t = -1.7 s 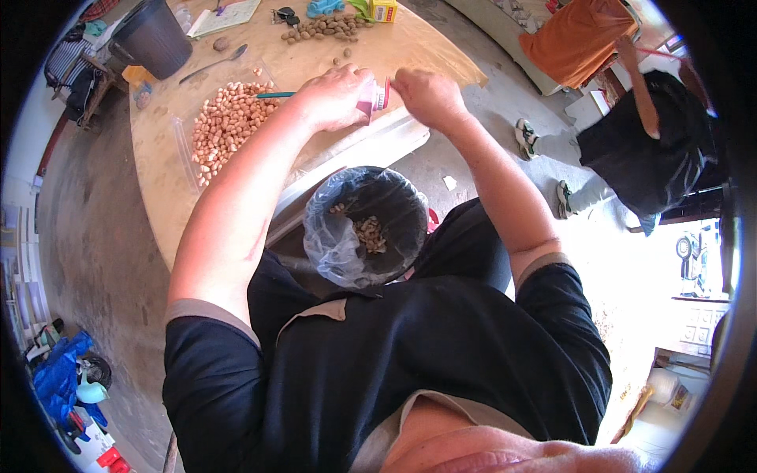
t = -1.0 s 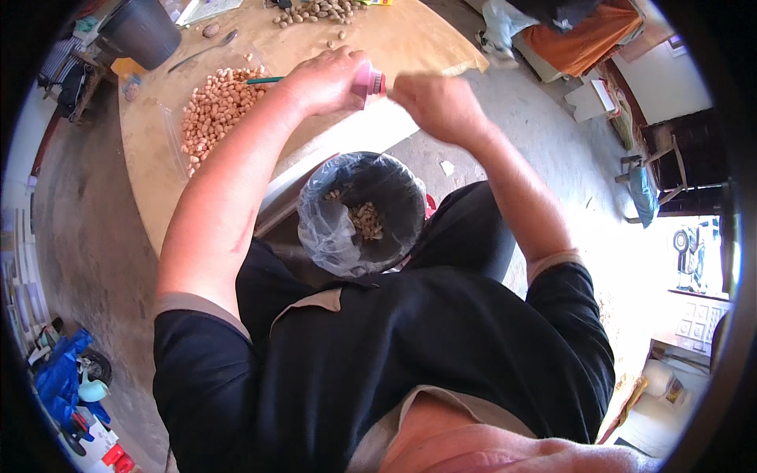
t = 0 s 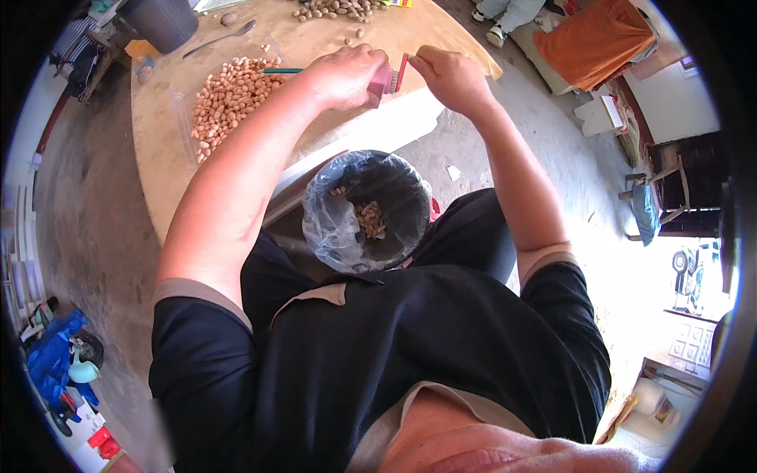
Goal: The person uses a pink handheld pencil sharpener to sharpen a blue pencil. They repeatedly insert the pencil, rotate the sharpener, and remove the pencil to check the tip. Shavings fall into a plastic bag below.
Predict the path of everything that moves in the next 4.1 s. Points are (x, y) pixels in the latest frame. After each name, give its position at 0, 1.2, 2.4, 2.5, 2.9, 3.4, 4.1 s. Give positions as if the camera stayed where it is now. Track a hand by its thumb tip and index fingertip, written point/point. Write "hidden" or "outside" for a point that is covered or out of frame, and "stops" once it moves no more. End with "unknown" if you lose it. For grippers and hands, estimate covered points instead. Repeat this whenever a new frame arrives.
pink hand-crank pencil sharpener: (382, 80) (378, 78) (368, 79) (367, 79) (385, 78) (420, 77) (370, 179)
blue-green pencil: (286, 71) (281, 71) (278, 68) (333, 74) (345, 72) (274, 14) (301, 43)
left hand: (371, 101)/(378, 63) (368, 102)/(374, 66) (347, 91)/(362, 62) (330, 83)/(342, 68) (329, 71)/(332, 72) (261, 32)/(275, 31) (293, 64)/(297, 43)
right hand: (408, 67)/(418, 71) (409, 85)/(414, 90) (364, 103)/(380, 57) (364, 104)/(382, 65) (375, 103)/(392, 68) (409, 96)/(421, 68) (395, 185)/(373, 160)

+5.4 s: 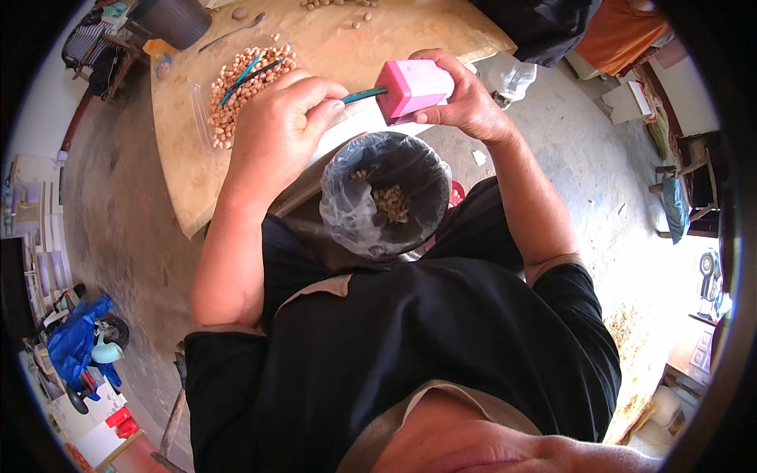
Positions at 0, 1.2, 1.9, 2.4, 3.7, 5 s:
pink hand-crank pencil sharpener: (413, 89) (407, 82) (375, 63) (357, 60) (366, 61) (366, 62)
blue-green pencil: (356, 96) (351, 89) (269, 76) (260, 81) (275, 70) (275, 68)
left hand: (339, 104)/(338, 95) (339, 94)/(331, 94) (371, 81)/(378, 29) (357, 70)/(346, 40) (365, 77)/(365, 37) (364, 79)/(364, 42)
right hand: (411, 123)/(404, 63) (398, 117)/(401, 59) (365, 91)/(377, 45) (385, 86)/(391, 72) (394, 83)/(401, 77) (397, 58)/(400, 54)

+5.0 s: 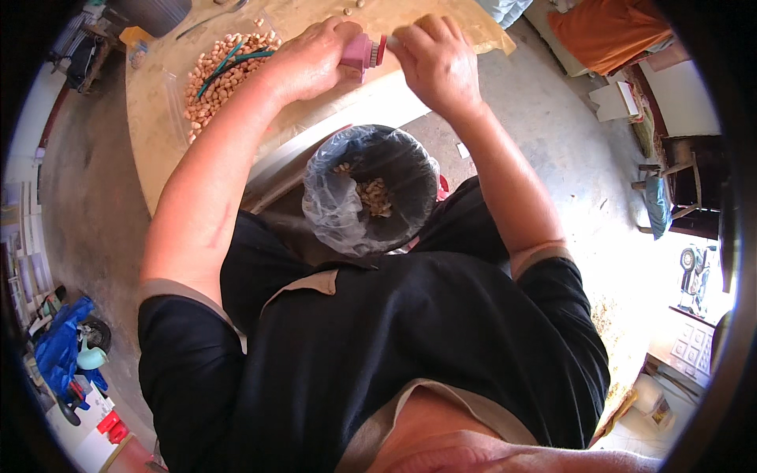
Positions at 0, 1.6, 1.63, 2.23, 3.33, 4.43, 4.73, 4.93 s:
right hand: (393, 49)/(396, 45) (389, 39)/(393, 35) (387, 48)/(391, 44) (387, 55)/(395, 52) (383, 88)/(393, 87) (400, 49)/(411, 51) (389, 78)/(405, 78) (398, 40)/(413, 47)

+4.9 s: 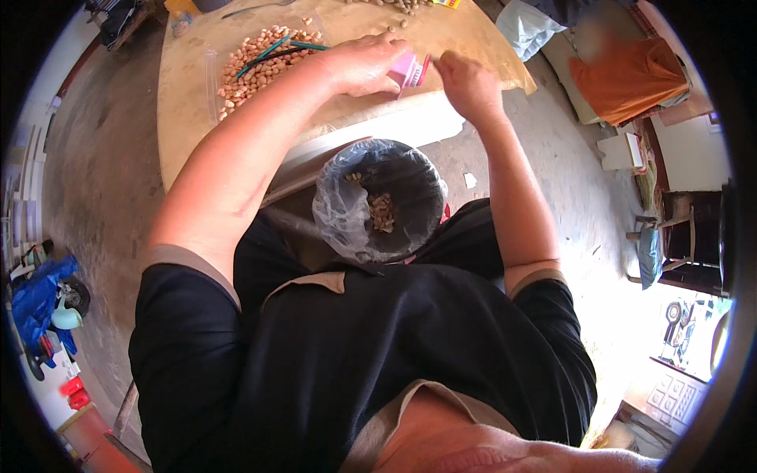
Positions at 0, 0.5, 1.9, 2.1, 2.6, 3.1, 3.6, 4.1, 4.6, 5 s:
right hand: (432, 65)/(444, 73) (438, 63)/(450, 71) (435, 75)/(444, 83) (426, 92)/(437, 97) (425, 93)/(435, 98) (424, 97)/(434, 101) (420, 102)/(432, 105) (421, 102)/(430, 107) (427, 91)/(434, 93) (436, 70)/(441, 73)

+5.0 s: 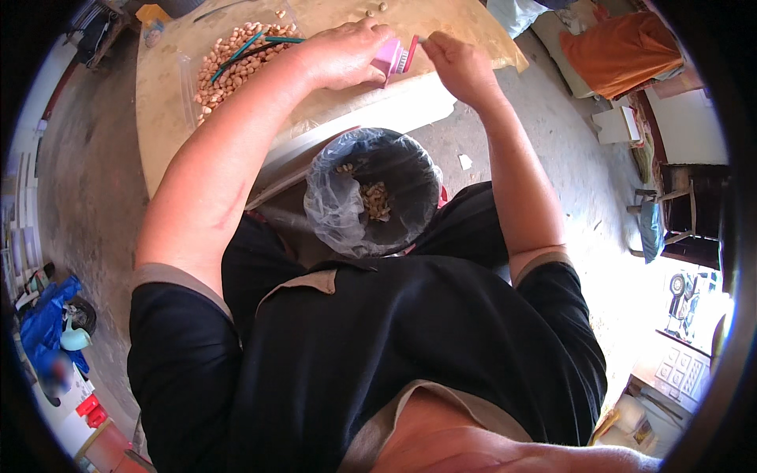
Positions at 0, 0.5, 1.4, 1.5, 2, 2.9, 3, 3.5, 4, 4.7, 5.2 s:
right hand: (421, 52)/(427, 56) (424, 44)/(433, 51) (424, 55)/(430, 61) (424, 47)/(429, 53) (422, 44)/(428, 53) (420, 66)/(423, 81) (423, 50)/(426, 59) (429, 47)/(430, 56) (424, 47)/(427, 62) (406, 94)/(422, 104) (409, 63)/(411, 24)

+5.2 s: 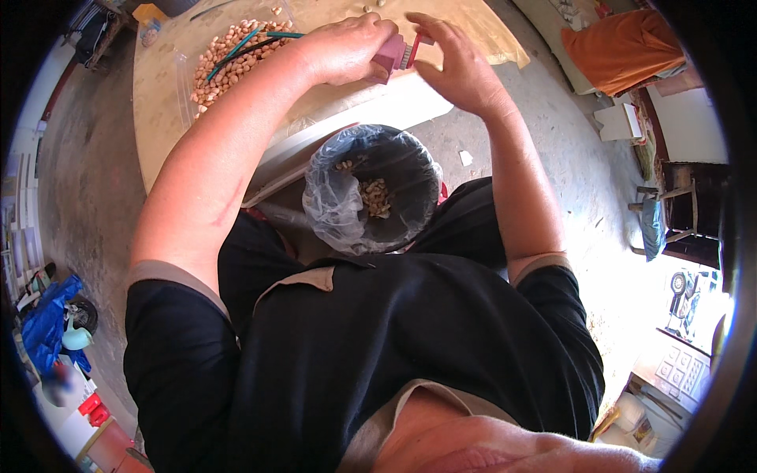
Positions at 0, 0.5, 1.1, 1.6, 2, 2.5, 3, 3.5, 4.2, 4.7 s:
pink hand-crank pencil sharpener: (390, 53) (387, 52) (462, 63) (448, 88) (418, 143) (402, 157) (439, 107) (425, 101) (409, 98) (404, 65)
blue-green pencil: (289, 34) (347, 42) (301, 25) (325, 35) (347, 64) (345, 106) (349, 97) (365, 106) (371, 99) (369, 61)
left hand: (380, 71)/(388, 31) (338, 46)/(342, 36) (280, 30)/(283, 24) (309, 42)/(309, 35) (335, 79)/(357, 70) (342, 109)/(355, 97) (330, 110)/(340, 92) (342, 111)/(353, 99) (363, 105)/(364, 96) (358, 60)/(359, 53)
right hand: (407, 58)/(409, 19) (377, 74)/(393, 29) (442, 88)/(465, 44) (437, 110)/(447, 61) (439, 137)/(417, 123) (425, 150)/(398, 135) (449, 144)/(430, 78) (430, 133)/(418, 71) (399, 134)/(396, 69) (393, 90)/(400, 42)

